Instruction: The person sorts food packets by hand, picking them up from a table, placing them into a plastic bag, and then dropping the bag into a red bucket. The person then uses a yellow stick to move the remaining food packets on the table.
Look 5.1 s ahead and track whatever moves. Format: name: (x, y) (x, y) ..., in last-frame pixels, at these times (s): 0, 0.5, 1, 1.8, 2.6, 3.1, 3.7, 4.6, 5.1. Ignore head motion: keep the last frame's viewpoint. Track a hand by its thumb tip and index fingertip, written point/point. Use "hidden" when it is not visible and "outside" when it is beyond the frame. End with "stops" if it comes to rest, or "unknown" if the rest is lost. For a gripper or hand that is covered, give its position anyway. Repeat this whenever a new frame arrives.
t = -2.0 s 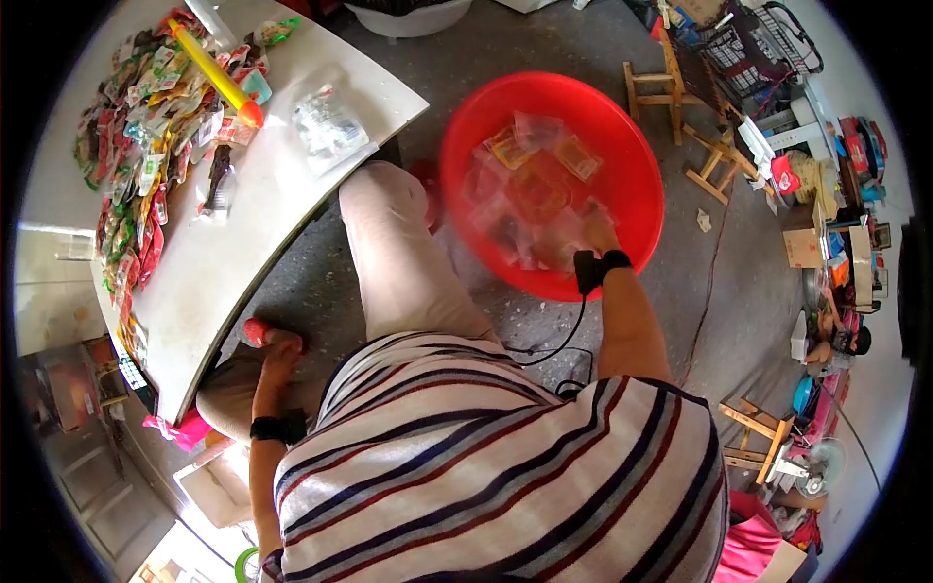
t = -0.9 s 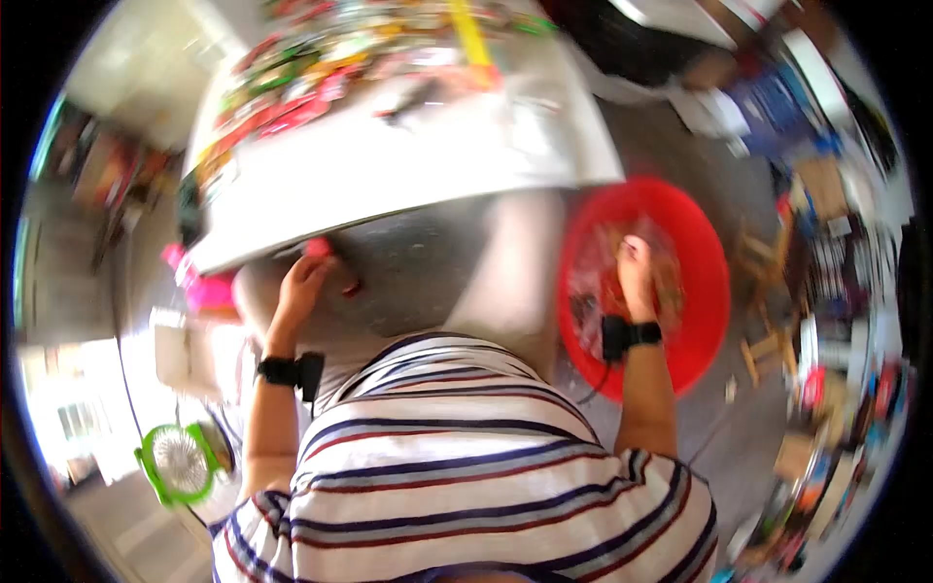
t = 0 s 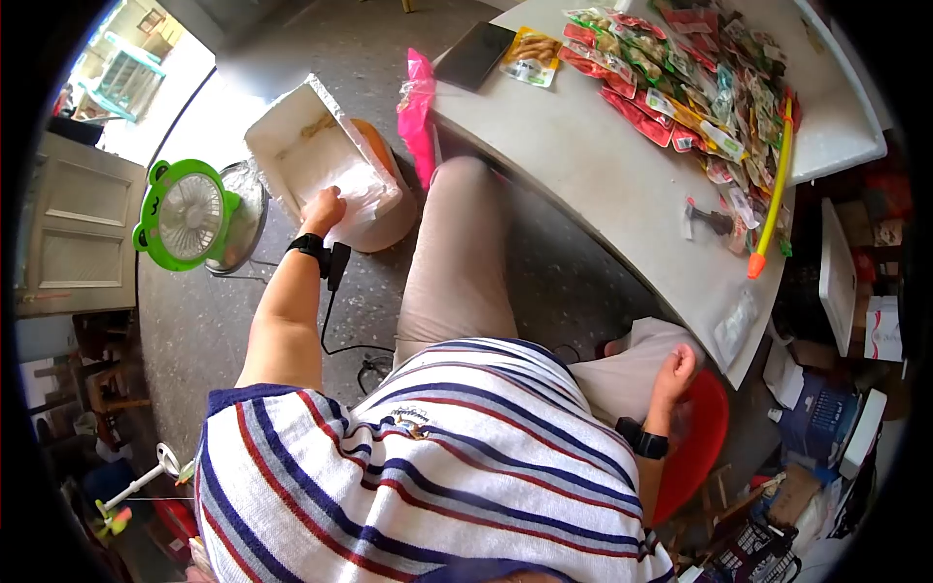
clear plastic bag: (350, 196) (338, 197) (316, 165) (624, 169) (613, 155) (607, 166) (624, 181) (647, 193) (633, 170)
clear packet of dark food: (710, 220) (710, 220) (710, 220) (710, 220) (689, 219) (709, 259) (670, 270) (647, 204) (641, 179)
left hand: (341, 202)/(337, 194) (322, 190)/(319, 194) (294, 173)/(292, 163) (617, 205)/(609, 200) (608, 207)/(605, 192) (616, 212)/(609, 194) (630, 218)/(628, 207) (637, 246)/(646, 241) (634, 235)/(634, 227)
right hand: (675, 352)/(681, 344) (676, 338)/(677, 332) (675, 317)/(680, 312) (643, 200)/(634, 199) (635, 252)/(658, 240) (718, 298)/(719, 292) (702, 293)/(702, 285) (670, 246)/(662, 242) (676, 239)/(674, 242)

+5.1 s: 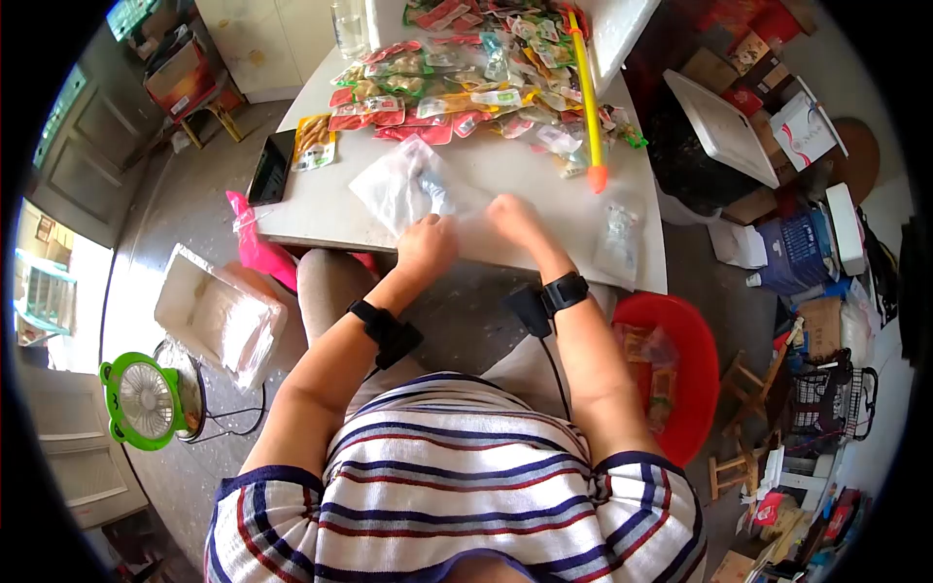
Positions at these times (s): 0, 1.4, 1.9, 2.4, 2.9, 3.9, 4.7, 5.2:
clear plastic bag: (408, 187) (414, 194) (414, 194) (415, 196) (420, 202) (392, 216) (393, 213) (457, 286)
clear packet of dark food: hidden (488, 232) (499, 297) (523, 258) (498, 248) (412, 223) (405, 215) (526, 269)
left hand: (450, 235)/(448, 228) (447, 224)/(453, 215) (460, 275)/(469, 244) (448, 245)/(438, 242) (463, 243)/(456, 244) (450, 262)/(446, 260) (420, 276)/(428, 236) (425, 285)/(451, 266)
right hand: (492, 212)/(495, 214) (463, 268)/(464, 262) (556, 290)/(546, 275) (567, 280)/(572, 268) (537, 262)/(538, 248) (454, 233)/(448, 227) (478, 231)/(476, 223) (475, 303)/(488, 265)

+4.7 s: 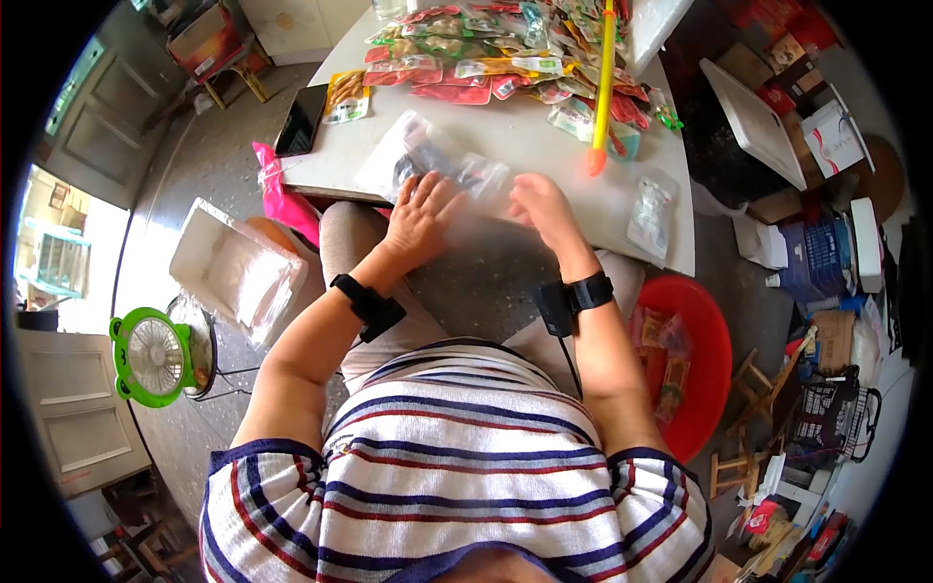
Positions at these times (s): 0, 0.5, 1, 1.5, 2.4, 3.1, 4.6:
clear plastic bag: (430, 165) (499, 236) (687, 292) (653, 397) hidden hidden hidden
clear packet of dark food: (442, 169) (563, 232) (671, 303) hidden hidden hidden hidden
left hand: (452, 232)/(463, 192) (466, 231)/(495, 213) (477, 270)/(487, 262) (443, 291)/(444, 282) (467, 301)/(470, 299) (463, 307)/(464, 304) (457, 289)/(458, 286)
right hand: (516, 190)/(513, 183) (515, 256)/(533, 216) (714, 316)/(711, 302) (663, 400)/(659, 399) (546, 274)/(530, 251) (275, 521)/(250, 482) (279, 527)/(239, 473)

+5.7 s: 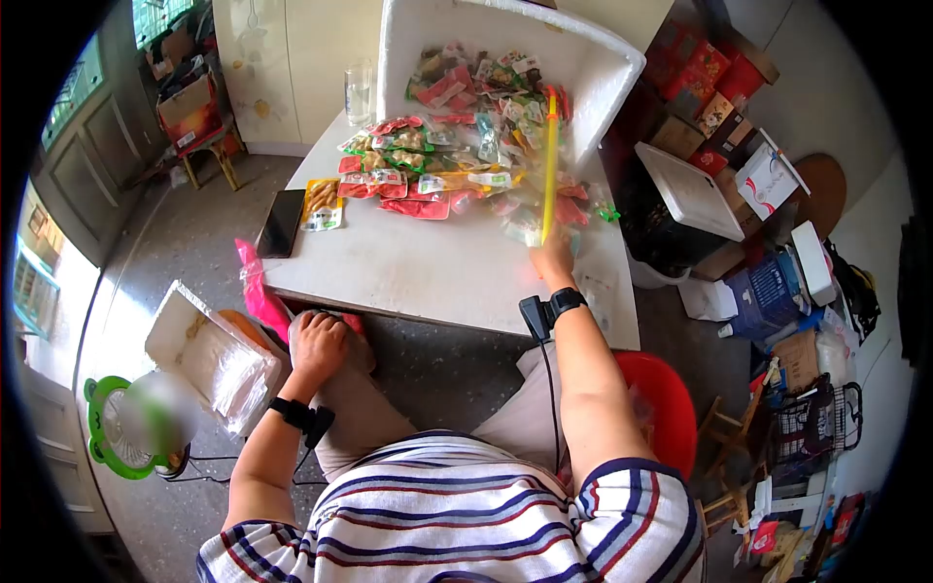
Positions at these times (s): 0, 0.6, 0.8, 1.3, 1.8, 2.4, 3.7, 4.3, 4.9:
yellow stick with orange ends: (550, 171) (551, 186) (545, 212) (542, 267) (484, 188) (491, 260) (566, 168) (533, 193) (561, 162)
pile of colourful food packets: (464, 153) (464, 153) (464, 153) (464, 163) (457, 161) (441, 183) (451, 180) stops
right hand: (538, 245)/(555, 228) (553, 255)/(562, 241) (553, 295)/(563, 277) (588, 414)/(594, 382) (527, 264)/(528, 246) (576, 396)/(574, 366) (590, 245)/(593, 231) (572, 286)/(574, 267) (574, 216)/(579, 202)

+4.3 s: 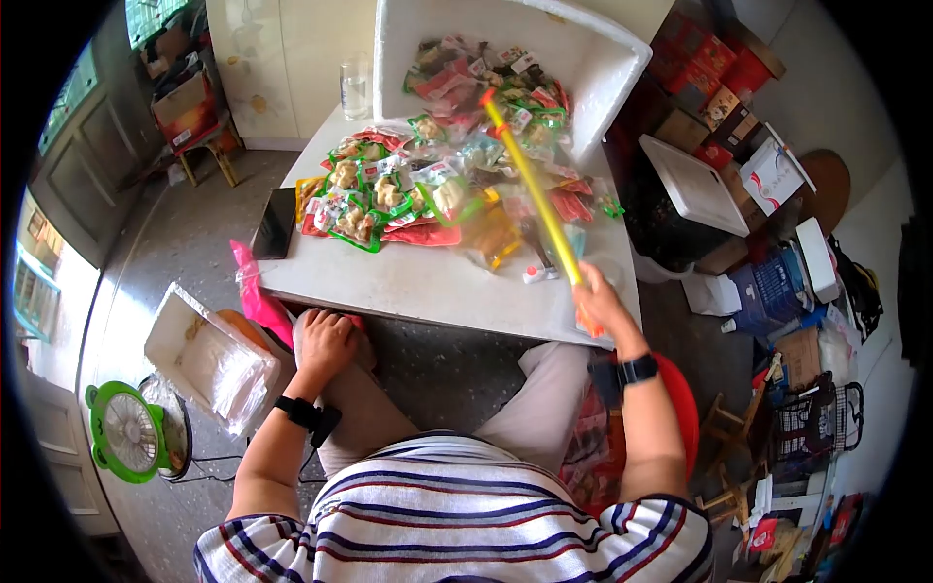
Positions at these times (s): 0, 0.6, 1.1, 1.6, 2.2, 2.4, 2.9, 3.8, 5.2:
yellow stick with orange ends: (535, 189) (563, 156) (567, 219) (572, 192) (562, 265) (573, 262) (572, 217) (572, 278) (555, 260)
pile of colourful food packets: (449, 175) (451, 171) (455, 175) (455, 172) (466, 179) (468, 177) (456, 174) (469, 182) (460, 185)
right hand: (575, 287)/(577, 267) (577, 214)/(582, 199) (598, 337)/(601, 316) (595, 270)/(602, 254) (599, 400)/(601, 373) (635, 405)/(632, 378) (600, 308)/(602, 289) (645, 423)/(623, 401) (602, 384)/(603, 356)

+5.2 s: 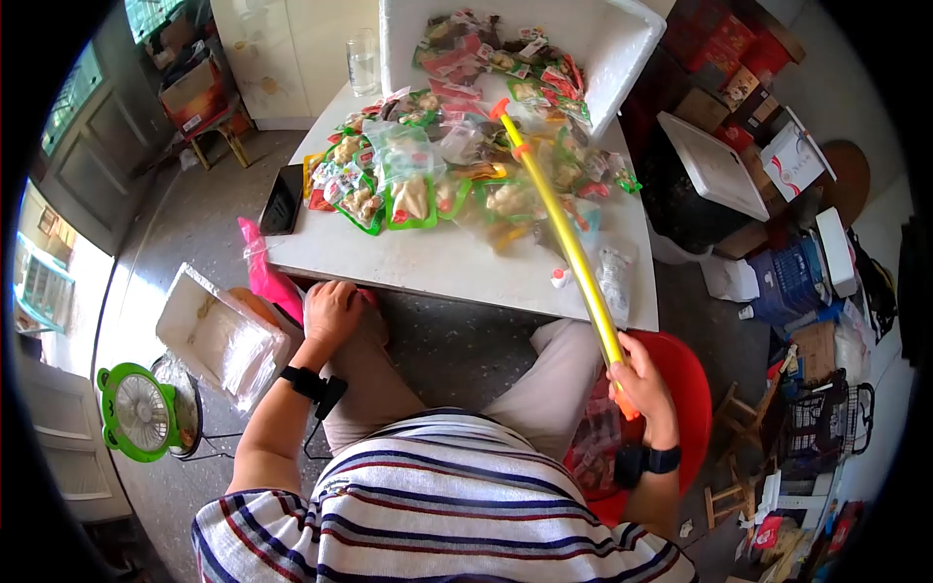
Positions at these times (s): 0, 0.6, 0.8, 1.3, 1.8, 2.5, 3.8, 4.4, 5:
yellow stick with orange ends: (566, 233) (586, 176) (575, 181) (598, 201) (549, 144) (563, 174) stops
green-edged packet of pale food: (410, 200) (410, 200) (410, 200) (410, 200) (410, 200) (422, 252) (419, 282) (396, 267) (397, 269)
clear bag holding green packets: (404, 153) (404, 153) (404, 153) (404, 153) (404, 153) (394, 182) (389, 251) (390, 255) (394, 259)
left hand: (356, 295)/(352, 290) (357, 294)/(353, 291) (354, 295)/(350, 293) (354, 288)/(352, 285) (376, 200)/(367, 179) (394, 227)/(391, 228) (413, 310)/(413, 300) (415, 322)/(414, 302) (379, 292)/(378, 289)
right hand: (611, 365)/(613, 335) (609, 262)/(617, 243) (600, 275)/(607, 255) (623, 321)/(628, 298) (554, 234)/(564, 219) (438, 239)/(445, 233) (440, 287)/(439, 279) (441, 270)/(436, 264) (452, 284)/(444, 264)

